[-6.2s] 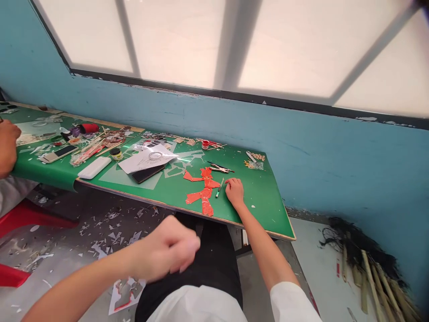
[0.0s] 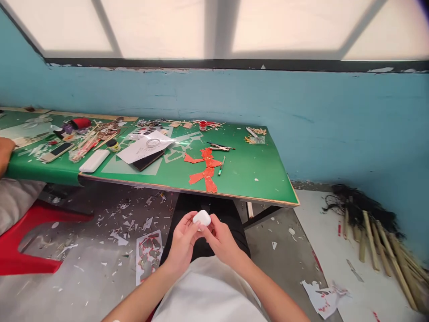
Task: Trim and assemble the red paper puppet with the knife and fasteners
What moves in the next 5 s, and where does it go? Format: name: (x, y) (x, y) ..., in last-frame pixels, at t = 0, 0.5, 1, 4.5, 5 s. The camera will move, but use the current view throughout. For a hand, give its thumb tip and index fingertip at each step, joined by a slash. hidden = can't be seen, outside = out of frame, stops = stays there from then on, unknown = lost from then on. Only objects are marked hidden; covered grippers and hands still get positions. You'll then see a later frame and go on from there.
white earbud charging case: (202, 218) (211, 233) (206, 224) (229, 228) (229, 231)
left hand: (199, 219)/(197, 212) (213, 239)/(211, 227) (212, 234)/(205, 223) unknown
right hand: (202, 227)/(204, 231) (216, 219)/(216, 230) (218, 228)/(210, 222) (231, 235)/(229, 231) (231, 238)/(229, 232)

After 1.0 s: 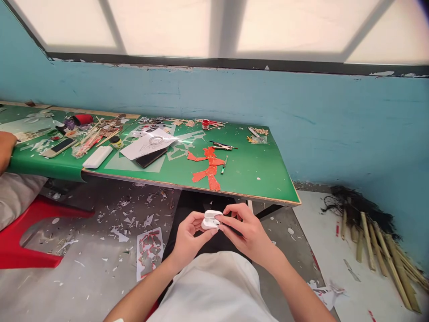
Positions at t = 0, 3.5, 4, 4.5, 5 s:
white earbud charging case: (211, 220) (233, 225) (234, 227) stops
right hand: (223, 224)/(216, 218) (235, 231)/(233, 227) (235, 234)/(233, 228) (234, 238)/(232, 232) (231, 236)/(229, 229)

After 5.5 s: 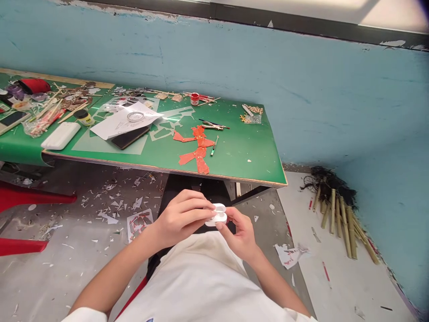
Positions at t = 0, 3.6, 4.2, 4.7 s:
white earbud charging case: (218, 215) (248, 136) stops
left hand: (207, 215)/(216, 213) (198, 123)/(196, 122) (192, 123)/(189, 121) (154, 107)/(151, 104)
right hand: (216, 223)/(216, 216) (250, 108)/(240, 121) (203, 121)/(199, 126) (199, 124)/(196, 130)

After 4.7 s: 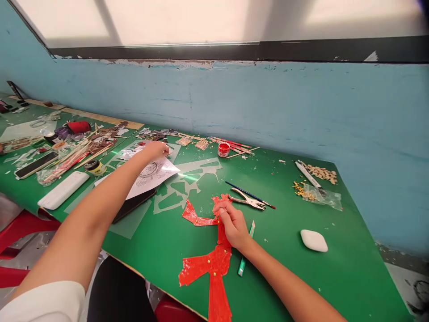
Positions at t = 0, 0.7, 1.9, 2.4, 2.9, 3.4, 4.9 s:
left hand: (170, 155)/(168, 151) (175, 151)/(175, 145) (175, 157)/(175, 150) (177, 157)/(177, 150) stops

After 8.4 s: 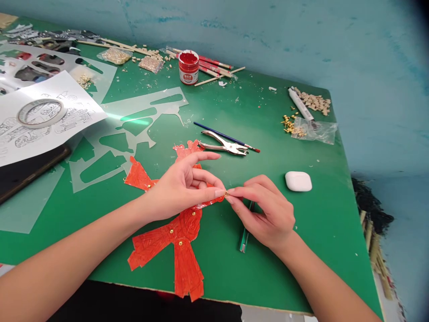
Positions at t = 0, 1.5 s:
left hand: (225, 192)/(220, 159) (222, 189)/(223, 188)

